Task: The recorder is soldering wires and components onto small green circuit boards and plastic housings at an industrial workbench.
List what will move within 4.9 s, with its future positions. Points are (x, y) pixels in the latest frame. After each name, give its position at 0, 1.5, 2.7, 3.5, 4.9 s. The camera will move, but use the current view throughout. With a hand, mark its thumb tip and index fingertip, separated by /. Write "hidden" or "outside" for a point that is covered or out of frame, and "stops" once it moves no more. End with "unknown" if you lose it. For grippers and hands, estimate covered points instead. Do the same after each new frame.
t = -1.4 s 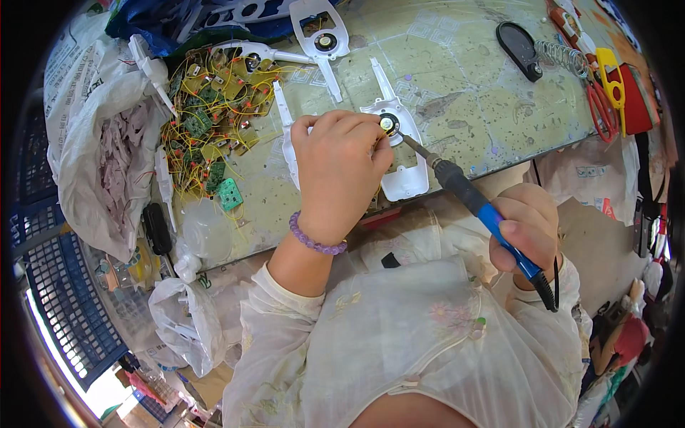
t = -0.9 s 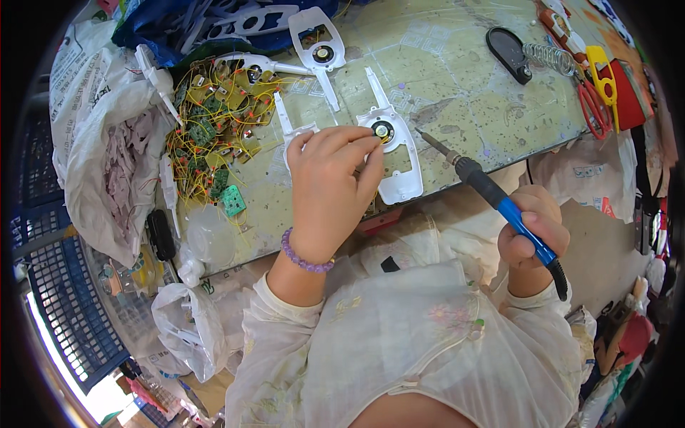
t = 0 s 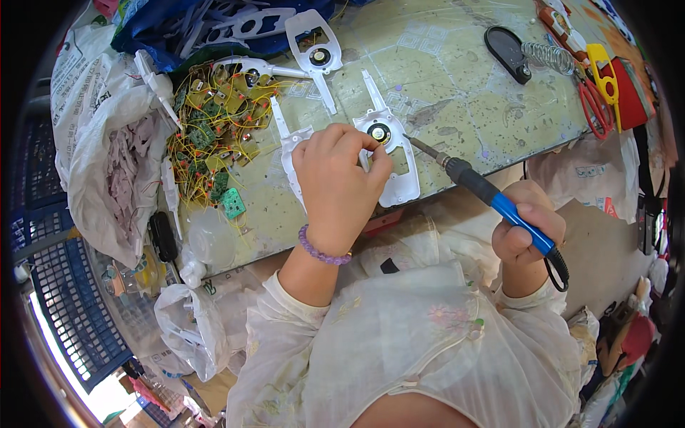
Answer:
blue and black soldering iron: (487, 193) (464, 195) (591, 82) (562, 64) (562, 64)
white plastic housing with speaker: (390, 146) (390, 146) (390, 146) (383, 144) (345, 129)
white plastic back housing with wires: (291, 153) (291, 153) (291, 153) (303, 165) (317, 120)
small green circuit board with yellow wires: hidden hidden hidden (364, 192) (315, 132)
left hand: (375, 153)/(371, 153) (375, 155)/(371, 154) (350, 161)/(337, 151) (380, 203)/(351, 179) (314, 132)/(304, 130)
right hand: (515, 243)/(526, 201) (468, 240)/(489, 208) (625, 98)/(623, 90) (420, 166)/(428, 132) (347, 174)/(348, 126)

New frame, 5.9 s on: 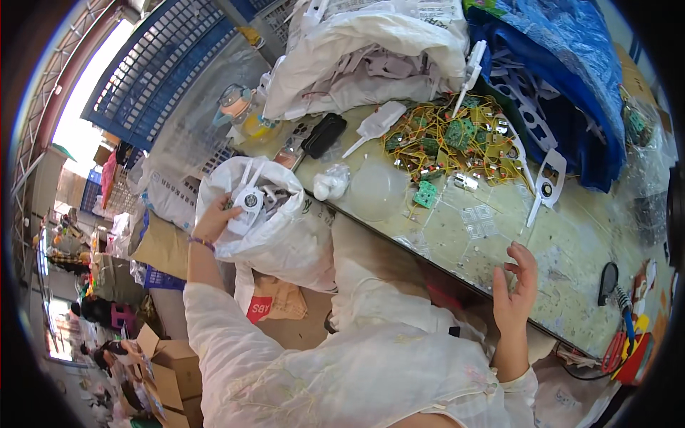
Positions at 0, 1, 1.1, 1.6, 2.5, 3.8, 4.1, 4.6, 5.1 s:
white plastic housing with speaker: (547, 187) (547, 187) (547, 187) (547, 188) (555, 274) (583, 275) stops
white plastic back housing with wires: (378, 122) (372, 112) (374, 110) (492, 236) (510, 270) stops
small green circuit board with yellow wires: hidden hidden hidden hidden hidden (560, 246) (545, 241) (529, 258) (527, 257)
left hand: (239, 212)/(237, 195) (363, 132)/(355, 104) (362, 132)/(352, 105) (429, 226)/(473, 200) (490, 155)/(493, 133) (543, 217)/(546, 207) (513, 252)/(513, 244) (514, 254)/(513, 249) (511, 258)/(511, 251)
right hand: (499, 271)/(512, 249) (494, 272)/(502, 261) (492, 272)/(501, 260) (529, 241)/(526, 220) (562, 237)/(567, 229) (560, 260)/(572, 255) (552, 252)/(558, 251) (527, 265)/(532, 259) (525, 268)/(530, 266)

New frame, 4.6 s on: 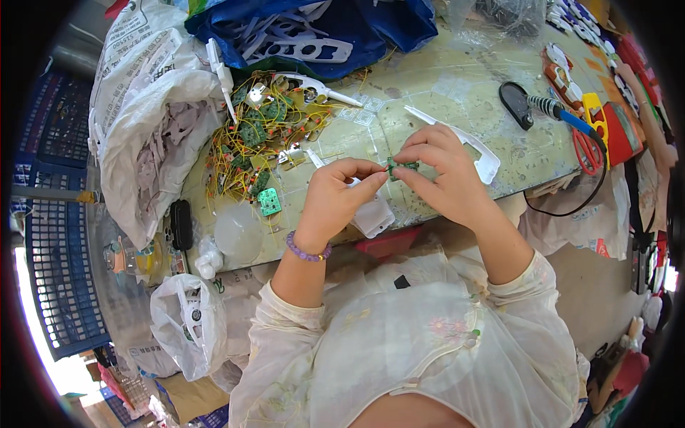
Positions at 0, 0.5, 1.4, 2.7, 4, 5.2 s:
blue and black soldering iron: (560, 112) (560, 112) (560, 112) (598, 203) hidden (453, 229)
white plastic housing with speaker: (466, 140) (466, 140) (449, 144) (445, 116) stops
right hand: (403, 174)/(403, 165) (406, 178)/(409, 171) (446, 171)/(451, 143) (609, 201)/(620, 201) unknown

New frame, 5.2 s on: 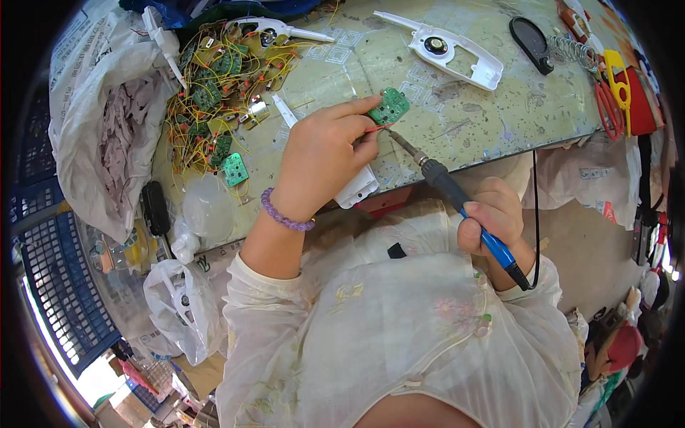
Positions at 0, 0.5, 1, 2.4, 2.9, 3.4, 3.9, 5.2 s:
blue and black soldering iron: (460, 200) (459, 199) (471, 196) (490, 187) (470, 191) (460, 187) (458, 186) (655, 183)
right hand: (458, 214)/(469, 205) (460, 210)/(471, 202) (472, 213)/(484, 203) (495, 204)/(505, 190) (474, 206)/(486, 193) (463, 200)/(474, 188) (462, 196)/(473, 186) (657, 212)/(662, 215)

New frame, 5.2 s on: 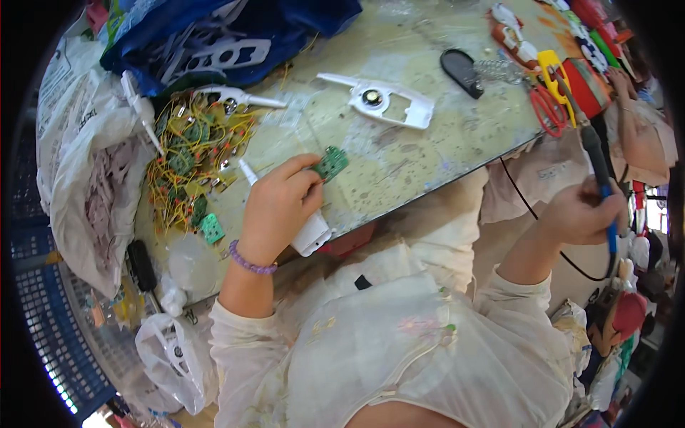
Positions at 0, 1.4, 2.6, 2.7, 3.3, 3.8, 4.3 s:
blue and black soldering iron: (597, 163) (515, 74) (515, 74) (515, 74) (542, 80) (460, 200) (424, 187)
white plastic housing with speaker: (380, 101) (346, 154) stops
small green circuit board with yellow wires: (330, 164) (269, 161) hidden hidden hidden hidden hidden
left hand: (317, 187)/(315, 184) (281, 185)/(252, 138) (320, 168)/(304, 125) (319, 167)/(314, 143) (314, 168)/(313, 162) (334, 171)/(334, 168) (331, 172)/(333, 169)
right hand: (608, 187)/(616, 187) (347, 196)/(339, 174) (327, 157)/(314, 152) (328, 156)/(325, 141) (559, 83)/(559, 82) (481, 216)/(484, 201) (444, 207)/(448, 193)

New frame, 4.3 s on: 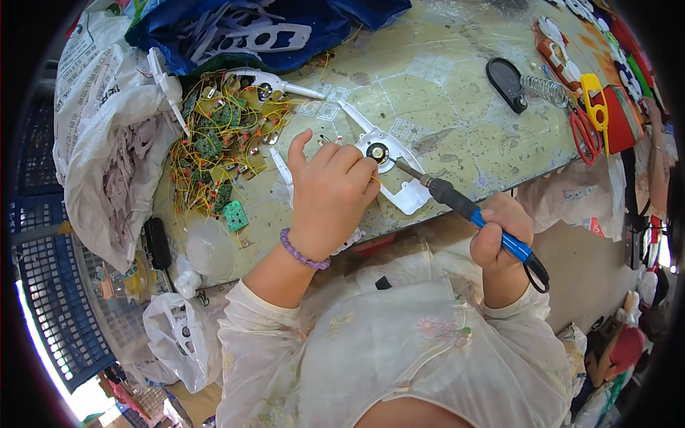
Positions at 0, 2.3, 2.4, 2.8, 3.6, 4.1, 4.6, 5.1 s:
blue and black soldering iron: (466, 208) (482, 213) (483, 213) (487, 213) (464, 207) (461, 207) (456, 212) (556, 193)
right hand: (479, 228)/(484, 213) (504, 234)/(510, 220) (505, 234)/(511, 221) (501, 227)/(505, 216) (474, 222)/(484, 211) (471, 220)/(479, 212) (448, 218)/(462, 213) (565, 235)/(577, 219)

